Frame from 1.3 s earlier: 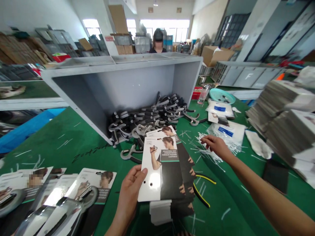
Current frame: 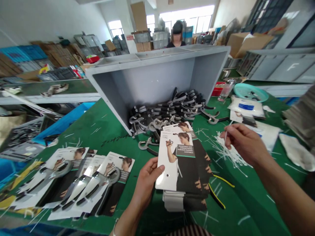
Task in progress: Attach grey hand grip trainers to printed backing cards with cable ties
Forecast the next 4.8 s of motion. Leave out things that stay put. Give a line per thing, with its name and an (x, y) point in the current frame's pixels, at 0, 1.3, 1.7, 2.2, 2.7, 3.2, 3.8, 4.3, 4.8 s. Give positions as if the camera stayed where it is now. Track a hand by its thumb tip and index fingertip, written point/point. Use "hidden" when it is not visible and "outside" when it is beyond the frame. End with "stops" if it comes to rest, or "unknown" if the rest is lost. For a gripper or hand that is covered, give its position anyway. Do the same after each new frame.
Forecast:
white cable tie: (228, 130) (176, 150) (176, 153) (165, 163) (165, 163) (169, 159) (165, 165) (163, 167) (165, 163)
white cable tie: (180, 171) (179, 174) (179, 175) (177, 180) (177, 182) (180, 180) (177, 185) (176, 187) (177, 184)
left hand: (165, 165)/(165, 159) (159, 158)/(164, 156) (161, 160)/(164, 156) (162, 160)/(164, 156) (162, 160)/(164, 157) (163, 175)/(162, 159) (161, 174)/(161, 161) (160, 171)/(161, 162) (160, 171)/(160, 163)
right hand: (225, 129)/(222, 132) (177, 150)/(175, 149) (176, 154)/(174, 152) (165, 163)/(164, 164) (165, 165)/(163, 166) (167, 163)/(165, 164) (163, 168)/(161, 170) (162, 169)/(162, 171) (164, 165)/(163, 166)

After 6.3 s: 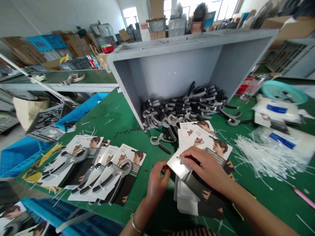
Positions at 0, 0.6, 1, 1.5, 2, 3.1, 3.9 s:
white cable tie: hidden hidden hidden hidden (190, 176) (203, 178) (195, 177)
left hand: (169, 169)/(170, 166) (172, 179)/(178, 175) (174, 169)/(180, 164) (175, 167)/(180, 163) (173, 168)/(180, 168) (174, 173)/(179, 177) (173, 170)/(178, 174)
right hand: (184, 159)/(181, 159) (182, 159)/(177, 157) (183, 158)/(178, 154) (183, 159)/(177, 158) (186, 159)/(180, 157) (193, 158)/(185, 156) (189, 158)/(183, 156)

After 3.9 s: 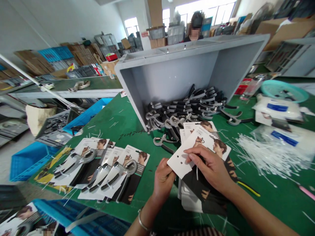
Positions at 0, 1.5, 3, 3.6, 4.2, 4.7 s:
printed backing card: (200, 164) (199, 164) (199, 164) (196, 167) (191, 166) (192, 166)
white cable tie: (197, 173) (190, 175) (191, 180) (195, 185) stops
left hand: (177, 167)/(181, 172) (167, 171)/(172, 172) (176, 167)/(176, 163) (177, 173)/(177, 170) (175, 178)/(175, 175) (176, 177)/(176, 174)
right hand: (191, 154)/(185, 153) (186, 161)/(184, 165) (187, 162)/(186, 167) (187, 164)/(185, 168) (180, 165)/(179, 169) (181, 165)/(180, 169)

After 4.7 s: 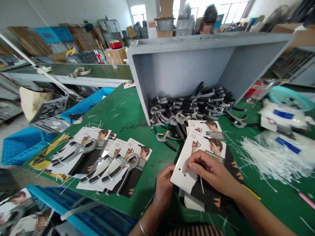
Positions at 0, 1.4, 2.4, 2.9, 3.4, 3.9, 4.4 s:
printed backing card: (201, 165) (263, 181) (270, 193) (262, 193) (255, 186) (251, 182) (247, 205)
white cable tie: hidden (298, 192) (297, 223) (304, 230) outside outside hidden
left hand: (182, 175)/(182, 171) (265, 194)/(286, 188) (261, 223)/(279, 212) (272, 235)/(290, 225) (255, 220)/(275, 210) (269, 230)/(276, 211) (250, 235)/(269, 224)
right hand: (192, 164)/(189, 167) (277, 184)/(274, 182) (287, 189)/(286, 189) (283, 187)/(283, 187) (287, 216)/(276, 205) (275, 206)/(263, 192) (265, 216)/(252, 206)

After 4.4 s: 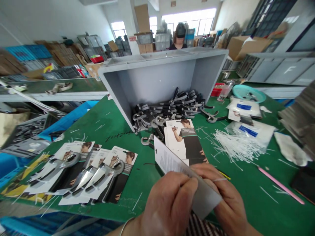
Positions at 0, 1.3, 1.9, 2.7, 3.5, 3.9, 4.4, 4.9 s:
printed backing card: (185, 174) (179, 148) (184, 158) stops
grey hand grip trainer: (149, 141) (149, 141) (148, 140) (188, 140) (183, 153) (182, 154) stops
white cable tie: hidden (170, 157) (190, 170) stops
white cable tie: hidden (181, 155) (185, 164) (185, 164) (185, 164) (185, 164) (185, 155) (186, 149)
left hand: (190, 195)/(198, 183) (166, 159)/(162, 153) (155, 148)/(160, 144) (197, 167)/(206, 160) (173, 152)/(176, 145) (179, 142)/(184, 146) (184, 143)/(184, 146) (185, 148)/(187, 149)
right hand: (203, 181)/(192, 175) (196, 160)/(192, 155) (213, 150)/(210, 149) (194, 141)/(187, 149) (192, 155)/(189, 144) (192, 160)/(186, 156) (188, 156)/(185, 158) (187, 151)/(186, 155)

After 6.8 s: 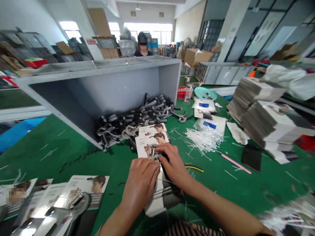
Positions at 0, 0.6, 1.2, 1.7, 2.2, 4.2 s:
printed backing card: (157, 167) (156, 163) (157, 164) (157, 164) (158, 159) (158, 159)
grey hand grip trainer: (158, 165) (154, 165) (154, 164) (155, 164) (154, 162) (152, 159)
white cable tie: (161, 192) (157, 187) (154, 183) (155, 184) (149, 176) (149, 170)
white cable tie: (160, 167) (154, 166) hidden hidden hidden hidden
left hand: (157, 167)/(160, 162) (158, 187)/(146, 175) (147, 186)/(151, 184) (148, 188)/(151, 185) (145, 177)/(146, 178) (148, 172)/(148, 167)
right hand: (162, 156)/(155, 152) (162, 166)/(158, 166) (168, 176)/(168, 181) (162, 180)/(161, 182) (160, 171)/(161, 174) (157, 169)/(159, 172)

